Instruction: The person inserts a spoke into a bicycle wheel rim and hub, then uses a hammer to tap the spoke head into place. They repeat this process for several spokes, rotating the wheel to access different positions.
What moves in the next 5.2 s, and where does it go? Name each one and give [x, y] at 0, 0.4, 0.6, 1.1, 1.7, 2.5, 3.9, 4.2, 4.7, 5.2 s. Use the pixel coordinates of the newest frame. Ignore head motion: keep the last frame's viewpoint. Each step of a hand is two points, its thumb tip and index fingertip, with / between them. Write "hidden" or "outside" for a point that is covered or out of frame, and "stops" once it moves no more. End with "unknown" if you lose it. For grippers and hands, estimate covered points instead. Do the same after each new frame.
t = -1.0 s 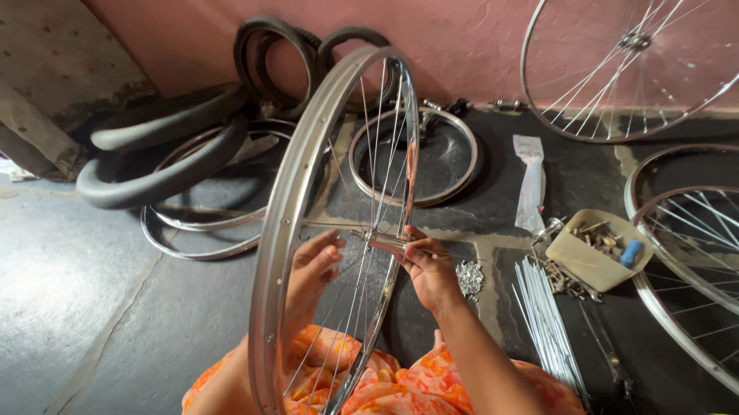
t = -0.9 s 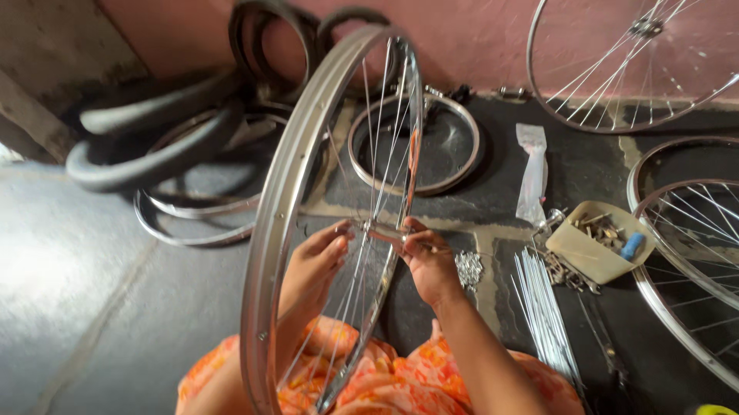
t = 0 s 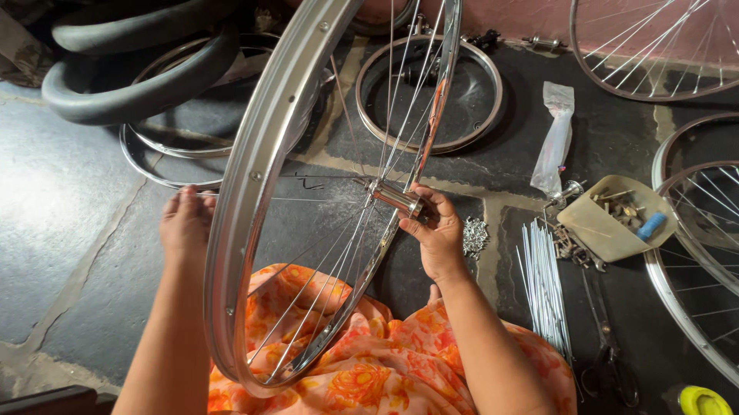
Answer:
partly laced silver bicycle wheel: [337, 173] [328, 180] [325, 180] [312, 175] [334, 154] [327, 110] [305, 109] [306, 109] [294, 113] [279, 117]
thin steel spoke: [283, 199] [293, 195] [295, 192] [395, 209] [470, 215] [437, 192] [428, 204] [429, 201] [424, 201] [415, 211]
thin steel spoke: hidden hidden hidden hidden hidden hidden hidden [484, 296] [460, 192] [458, 196]
left hand: [187, 189]/[195, 191] [226, 194]/[233, 186] [240, 182]/[248, 182] [325, 198]/[330, 190] [266, 248]/[235, 125] [229, 115]/[222, 20] [174, 117]/[168, 12] [181, 114]/[175, 16] [163, 125]/[146, 20] [139, 129]/[120, 25]
right hand: [402, 222]/[417, 192] [399, 226]/[415, 193] [397, 225]/[411, 193] [396, 222]/[411, 189] [426, 203]/[430, 198] [540, 256]/[547, 262] [468, 325]/[451, 319] [498, 321]/[486, 310] [523, 222]/[502, 212] [494, 203]/[480, 200]

